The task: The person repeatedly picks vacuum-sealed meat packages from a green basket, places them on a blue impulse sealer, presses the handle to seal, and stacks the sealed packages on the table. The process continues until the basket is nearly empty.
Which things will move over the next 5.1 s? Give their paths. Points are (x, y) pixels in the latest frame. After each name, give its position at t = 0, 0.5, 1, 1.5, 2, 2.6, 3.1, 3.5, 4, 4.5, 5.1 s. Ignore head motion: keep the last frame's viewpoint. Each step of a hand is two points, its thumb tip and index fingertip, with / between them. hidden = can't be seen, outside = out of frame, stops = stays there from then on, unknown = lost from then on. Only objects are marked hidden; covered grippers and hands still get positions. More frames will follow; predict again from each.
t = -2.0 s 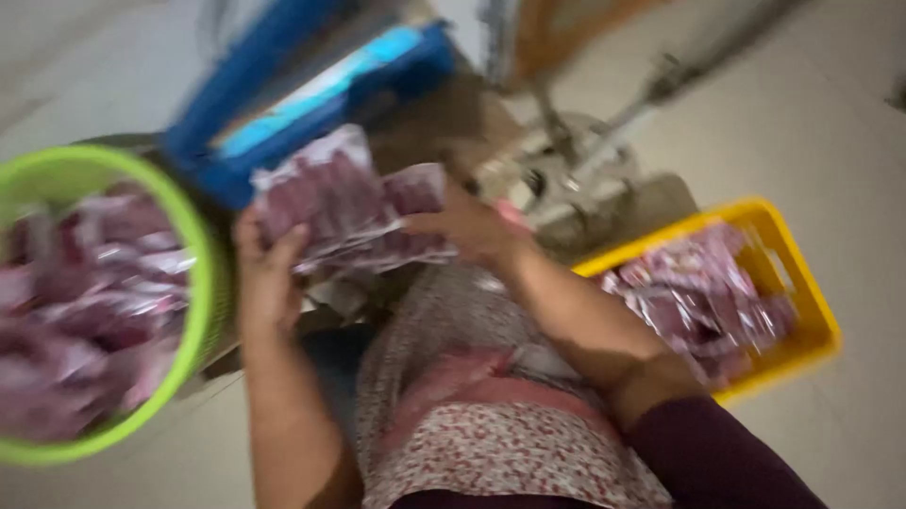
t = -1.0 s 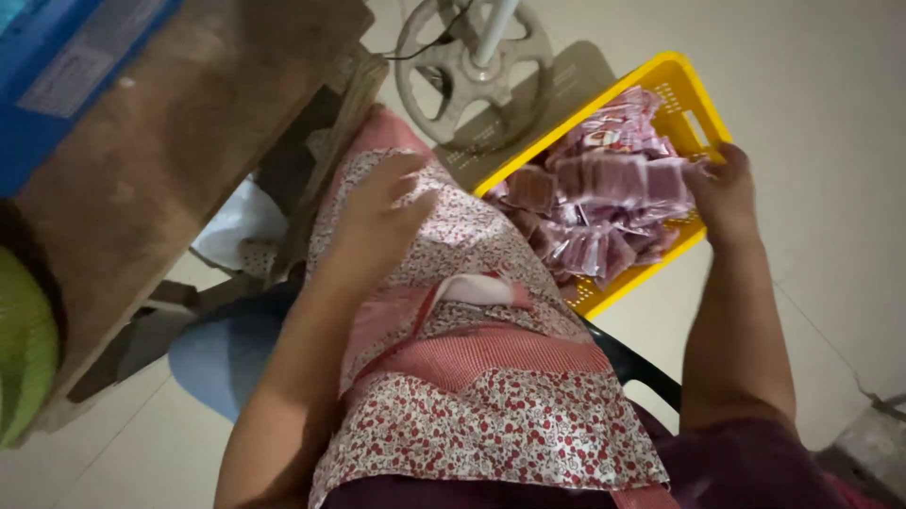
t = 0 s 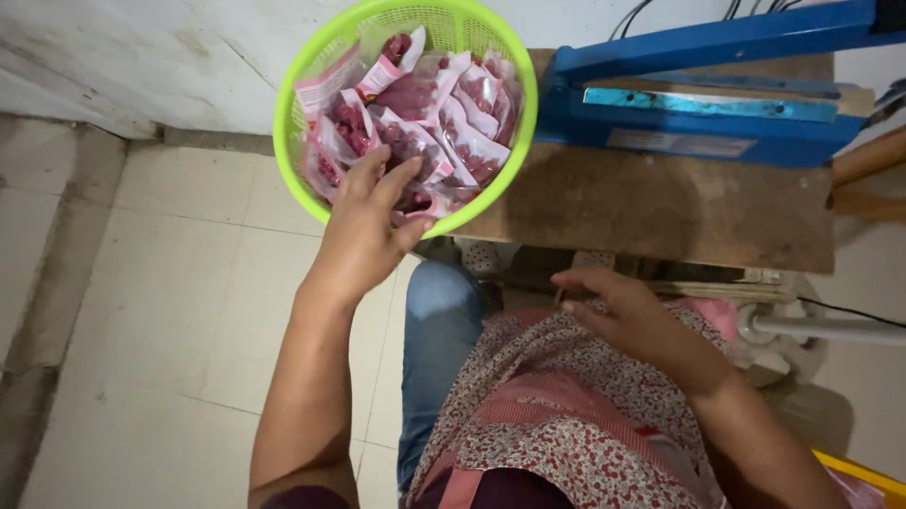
blue impulse sealer handle with black grip: (750, 35) (750, 35) (750, 35) (750, 35) (750, 35) (750, 35) (750, 35) (750, 35) (750, 35) (789, 22) (703, 79)
clear pink pouch of red sausages: (413, 198) (540, 208) (615, 233) (622, 247) (638, 245) (648, 248) (673, 248) (682, 179) (713, 120) (718, 135) (739, 132)
left hand: (427, 223)/(416, 159) (490, 234)/(507, 224) (517, 314)/(547, 200) (612, 281)/(547, 182) (605, 246)/(598, 219) (606, 216)/(603, 215) (620, 211)/(620, 216) (623, 126)/(627, 135) (728, 19)/outside outside outside/(855, 51)
right hand: (564, 306)/(554, 280) (609, 246)/(508, 280) (646, 252)/(672, 199) (629, 281)/(652, 235) (632, 267)/(642, 228) (699, 241)/(712, 231) (657, 273)/(662, 237) (695, 186)/(693, 172) (720, 123)/(702, 124) (717, 136)/(691, 125) (708, 148)/(701, 148)

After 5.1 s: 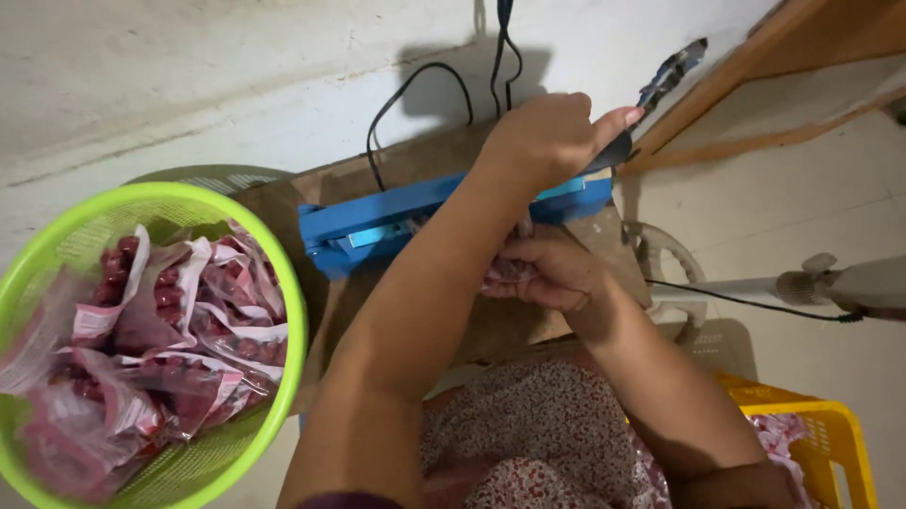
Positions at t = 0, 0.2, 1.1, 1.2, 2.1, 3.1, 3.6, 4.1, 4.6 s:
blue impulse sealer handle with black grip: (460, 191) (460, 190) (475, 156) (484, 161) stops
clear pink pouch of red sausages: (507, 247) (507, 249) (485, 246) (478, 241) (463, 311) (490, 327) stops
clear pink pouch of red sausages: (163, 297) (163, 297) (163, 297) (163, 297) (178, 301) (401, 310) (492, 347) (486, 308) (482, 238)
left hand: (636, 111)/(569, 146) (639, 112)/(583, 145) (652, 83)/(611, 68) (615, 78)/(569, 75) (204, 352)/(155, 318) (429, 402)/(425, 401) (443, 349)/(436, 320) (424, 269)/(429, 275) (423, 230)/(406, 223)
right hand: (496, 252)/(492, 250) (495, 257)/(496, 247) (491, 239)/(472, 220) (494, 238)/(477, 223) (468, 306)/(481, 260) (393, 398)/(421, 291) (487, 399)/(479, 356) (491, 331)/(485, 297) (501, 231)/(493, 222)

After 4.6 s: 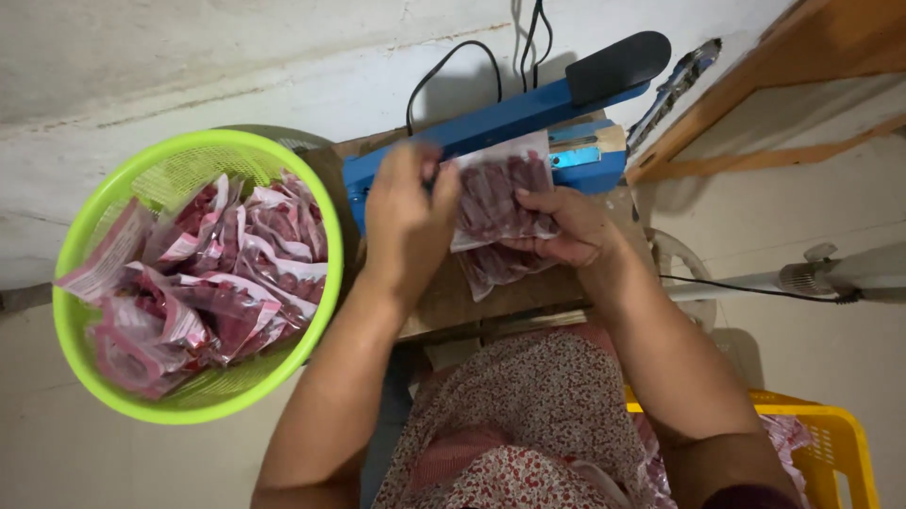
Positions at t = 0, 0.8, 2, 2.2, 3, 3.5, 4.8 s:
blue impulse sealer handle with black grip: (510, 113) (485, 160) (505, 120) stops
clear pink pouch of red sausages: (500, 191) (521, 216) (498, 191) (496, 215) (501, 244) (517, 262) (517, 262)
clear pink pouch of red sausages: (188, 223) (188, 223) (188, 223) (190, 219) (196, 201) (408, 214) (510, 261)
left hand: (451, 167)/(437, 161) (589, 101)/(599, 83) (456, 46)/(433, 47) (254, 134)/(240, 138) (179, 211)/(170, 220) (436, 240)/(421, 228) (484, 233)/(481, 234)
right hand: (517, 194)/(509, 189) (516, 207)/(512, 200) (517, 195)/(508, 191) (506, 221)/(504, 207) (453, 280)/(453, 251) (400, 299)/(433, 195) (515, 275)/(516, 254)

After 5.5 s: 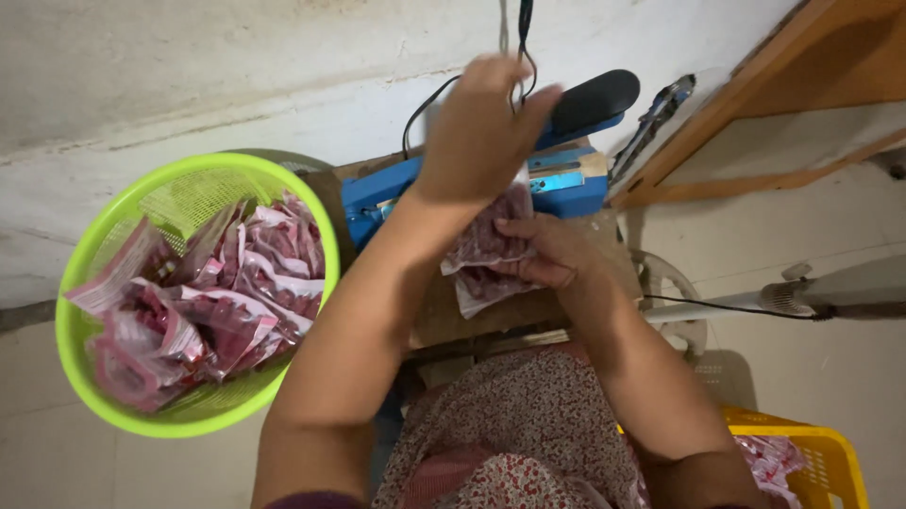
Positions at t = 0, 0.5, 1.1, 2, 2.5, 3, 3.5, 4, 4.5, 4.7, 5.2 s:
blue impulse sealer handle with black grip: (495, 141) (482, 172) (478, 174) (504, 147) stops
clear pink pouch of red sausages: (491, 229) (504, 235) (514, 238) (483, 248) (491, 266) (501, 286) stops
clear pink pouch of red sausages: (163, 322) (163, 322) (163, 322) (161, 330) (160, 335) (167, 340) (466, 272) (489, 273) (498, 288) (512, 269) (496, 221)
left hand: (555, 87)/(532, 74) (634, 111)/(598, 114) (612, 111)/(605, 94) (278, 189)/(273, 177) (182, 316)/(169, 298) (177, 294)/(165, 306) (477, 259)/(444, 253) (489, 301)/(470, 254) (480, 275)/(476, 259) (494, 258)/(486, 244) (438, 209)/(431, 224)
right hand: (495, 226)/(487, 218) (504, 232)/(514, 228) (501, 221)/(506, 230) (499, 244)/(494, 233) (516, 268)/(529, 223) (400, 345)/(397, 290) (415, 307)/(422, 269) (475, 311)/(483, 267) (502, 310)/(510, 292) (504, 285)/(516, 262) (495, 225)/(495, 217)

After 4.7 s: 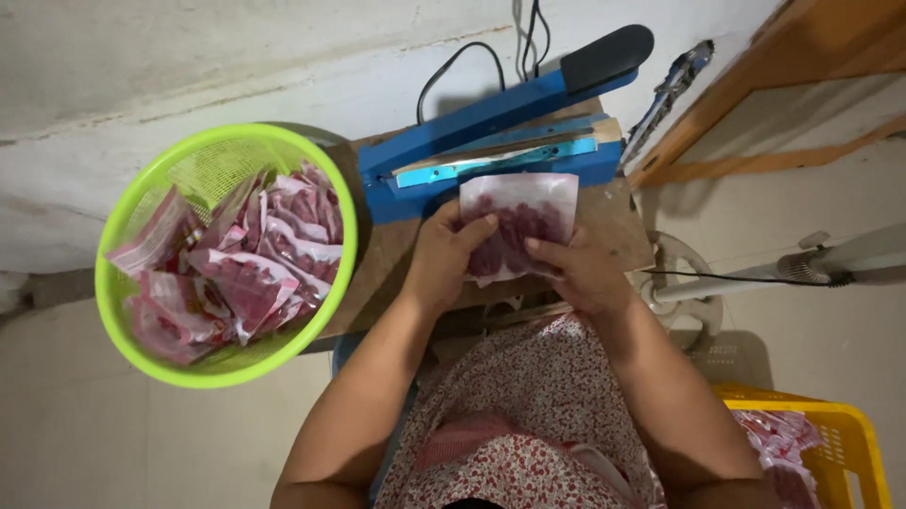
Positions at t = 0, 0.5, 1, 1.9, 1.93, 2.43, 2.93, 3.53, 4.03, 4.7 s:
blue impulse sealer handle with black grip: (510, 105) (510, 105) (510, 105) (496, 147) (497, 146) (508, 102) (512, 108) stops
clear pink pouch of red sausages: (518, 226) (505, 186) (509, 180) (516, 188) (517, 187) (508, 183) (495, 194) (483, 232) (501, 228) (501, 228)
clear pink pouch of red sausages: (246, 290) (246, 290) (246, 290) (246, 290) (246, 290) (246, 290) (246, 290) (260, 288) (278, 226) (447, 254)
left hand: (501, 219)/(494, 207) (448, 177)/(441, 194) (545, 39)/(509, 75) (556, 90)/(547, 108) (558, 89)/(549, 105) (553, 37)/(538, 46) (232, 152)/(229, 153) (228, 276)/(232, 243) (263, 264)/(253, 252) (412, 257)/(404, 220)
right hand: (510, 241)/(522, 218) (503, 189)/(503, 183) (517, 184)/(514, 184) (515, 192)/(509, 182) (514, 191)/(509, 181) (509, 189)/(507, 178) (522, 225)/(512, 200) (504, 237)/(514, 197) (384, 301)/(403, 218) (472, 262)/(470, 239)

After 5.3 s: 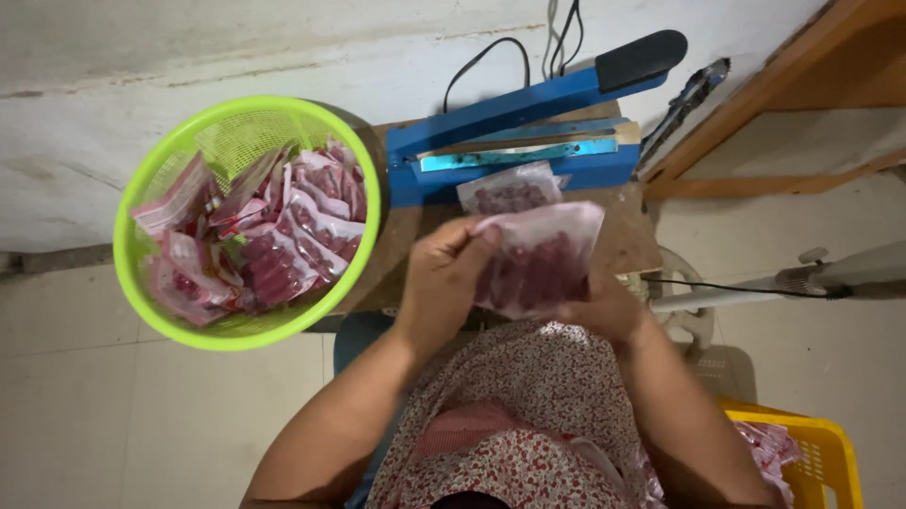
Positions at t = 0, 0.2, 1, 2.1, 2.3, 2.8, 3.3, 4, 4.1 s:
blue impulse sealer handle with black grip: (541, 98) (541, 98) (541, 98) (521, 138) (518, 133) (542, 92) stops
clear pink pouch of red sausages: (535, 259) (551, 246) (533, 167) (542, 186) (539, 185) (529, 173) (519, 202) (499, 218) (510, 207)
left hand: (504, 227)/(513, 233) (509, 216)/(513, 226) (480, 139)/(476, 135) (578, 86)/(561, 106) (587, 83)/(561, 102) (579, 28)/(549, 46) (237, 115)/(241, 122) (205, 307)/(220, 274) (208, 311)/(224, 272)
right hand: (542, 324)/(532, 229) (543, 275)/(545, 225) (550, 177)/(535, 184) (547, 184)/(533, 180) (545, 169)/(528, 192) (544, 179)/(536, 175) (538, 203)/(550, 181) (541, 218)/(560, 184) (520, 223)/(538, 191)

